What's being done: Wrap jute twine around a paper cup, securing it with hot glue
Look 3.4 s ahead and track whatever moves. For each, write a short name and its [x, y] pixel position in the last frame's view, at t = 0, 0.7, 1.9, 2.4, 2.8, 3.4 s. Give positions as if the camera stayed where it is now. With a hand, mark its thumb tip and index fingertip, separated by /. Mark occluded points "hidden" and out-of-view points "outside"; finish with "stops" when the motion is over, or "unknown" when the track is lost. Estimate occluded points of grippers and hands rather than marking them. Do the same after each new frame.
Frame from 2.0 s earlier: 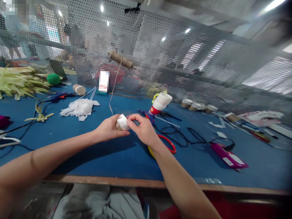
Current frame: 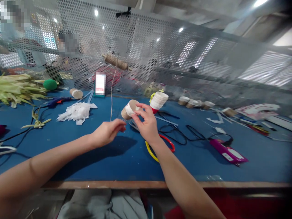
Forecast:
twine-wrapped paper cup: [130, 110] [124, 125] [122, 116] [117, 119] [122, 126] [121, 121]
jute twine strand: [111, 111] [118, 105] [119, 99] [121, 102] [116, 104] [114, 100]
left hand: [122, 127]/[126, 125] [120, 129]/[118, 126] [114, 113]/[111, 116] [116, 124]/[116, 122] [119, 133]/[121, 130] [121, 127]/[120, 126]
right hand: [134, 115]/[133, 115] [128, 119]/[127, 109] [123, 125]/[125, 111] [145, 109]/[145, 109] [145, 118]/[146, 121] [138, 117]/[136, 111]

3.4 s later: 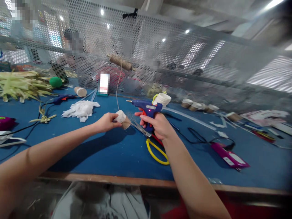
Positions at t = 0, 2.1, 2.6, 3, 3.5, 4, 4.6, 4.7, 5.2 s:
twine-wrapped paper cup: [123, 120] [115, 120] stops
blue hot glue gun: [147, 110] [135, 121] [134, 122] [135, 122] [134, 124] [136, 122] stops
jute twine strand: [117, 99] [121, 107] stops
left hand: [123, 126]/[122, 125] [114, 125]/[113, 125] unknown
right hand: [140, 116]/[139, 111] [131, 129]/[131, 128] [131, 129]/[130, 128] [132, 129]/[131, 128] [131, 130]/[130, 129] [132, 128]/[132, 129] [132, 130]/[131, 130] [132, 130]/[131, 129] [133, 129]/[133, 131]

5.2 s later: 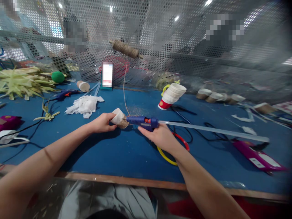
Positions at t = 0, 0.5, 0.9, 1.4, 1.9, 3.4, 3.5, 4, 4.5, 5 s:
twine-wrapped paper cup: [120, 119] [120, 118] [120, 118] [120, 119] [121, 119] [123, 115] [124, 116] [128, 125] stops
blue hot glue gun: [145, 122] [143, 123] [141, 125] [145, 119] [144, 117] [157, 115] stops
jute twine strand: [125, 102] [125, 101] [125, 101] [124, 102] [125, 101] [122, 99] [124, 100] [131, 100] stops
left hand: [116, 127]/[119, 124] [116, 126]/[121, 123] [117, 125]/[120, 122] [116, 127]/[121, 123] [116, 127]/[120, 124] [120, 123]/[123, 117] [121, 124]/[124, 118] [125, 131]/[126, 128] stops
right hand: [140, 127]/[140, 129] [139, 129]/[139, 129] [138, 129]/[136, 125] [141, 125]/[141, 128] [140, 123]/[144, 130] [135, 110]/[131, 116] [134, 112]/[133, 113] [137, 112]/[138, 112] [136, 112]/[136, 114] [135, 114]/[136, 116]

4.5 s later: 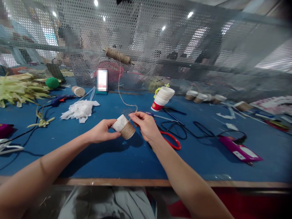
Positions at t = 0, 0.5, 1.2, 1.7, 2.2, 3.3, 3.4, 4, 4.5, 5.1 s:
left hand: [121, 134]/[123, 130] [121, 135]/[124, 130] [121, 135]/[123, 130] [123, 135]/[124, 129] [122, 132]/[122, 132] [119, 137]/[120, 137] [119, 137]/[120, 138] [119, 135]/[121, 134] [123, 136]/[122, 132] [122, 137]/[122, 135]
right hand: [130, 115]/[130, 116] [129, 117]/[130, 118] [129, 115]/[131, 120] [129, 116]/[131, 121] [128, 117]/[131, 122] [128, 118]/[130, 123] [128, 119]/[130, 123] [129, 118]/[130, 123] [128, 121]/[128, 123] [127, 120]/[127, 123]

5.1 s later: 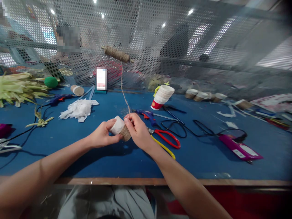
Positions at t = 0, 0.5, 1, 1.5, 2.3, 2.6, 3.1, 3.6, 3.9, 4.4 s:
twine-wrapped paper cup: [121, 128] [120, 128] [120, 128] [123, 126] [122, 125] [120, 125] [124, 136] [120, 123] stops
blue hot glue gun: [148, 116] [148, 116] [148, 116] [148, 113] [148, 110] [157, 103] [131, 108] [145, 117] [141, 122] [141, 123]
jute twine strand: [126, 101] [123, 103] [121, 103] [117, 105] [117, 104] [116, 104] [113, 108] [113, 102] stops
left hand: [121, 136]/[121, 134] [121, 133]/[121, 131] [121, 133]/[122, 131] [121, 131]/[123, 130] [120, 131]/[122, 127] [119, 130]/[121, 128] [123, 140]/[125, 139] [118, 128]/[119, 126] stops
right hand: [126, 119]/[126, 122] [125, 121]/[126, 124] [124, 122]/[124, 124] [136, 111]/[135, 113] [150, 117]/[149, 116] [149, 113]/[149, 110] [129, 119]/[125, 114] [140, 123]/[142, 127] [138, 127]/[137, 127] [137, 129]/[136, 129]

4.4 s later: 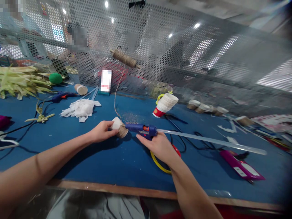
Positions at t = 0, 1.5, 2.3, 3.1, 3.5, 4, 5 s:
right hand: [138, 136]/[137, 136] [139, 134]/[138, 132] [137, 136]/[135, 132] [139, 134]/[141, 139] [139, 133]/[143, 140] [137, 135]/[136, 135] [139, 132]/[144, 139]

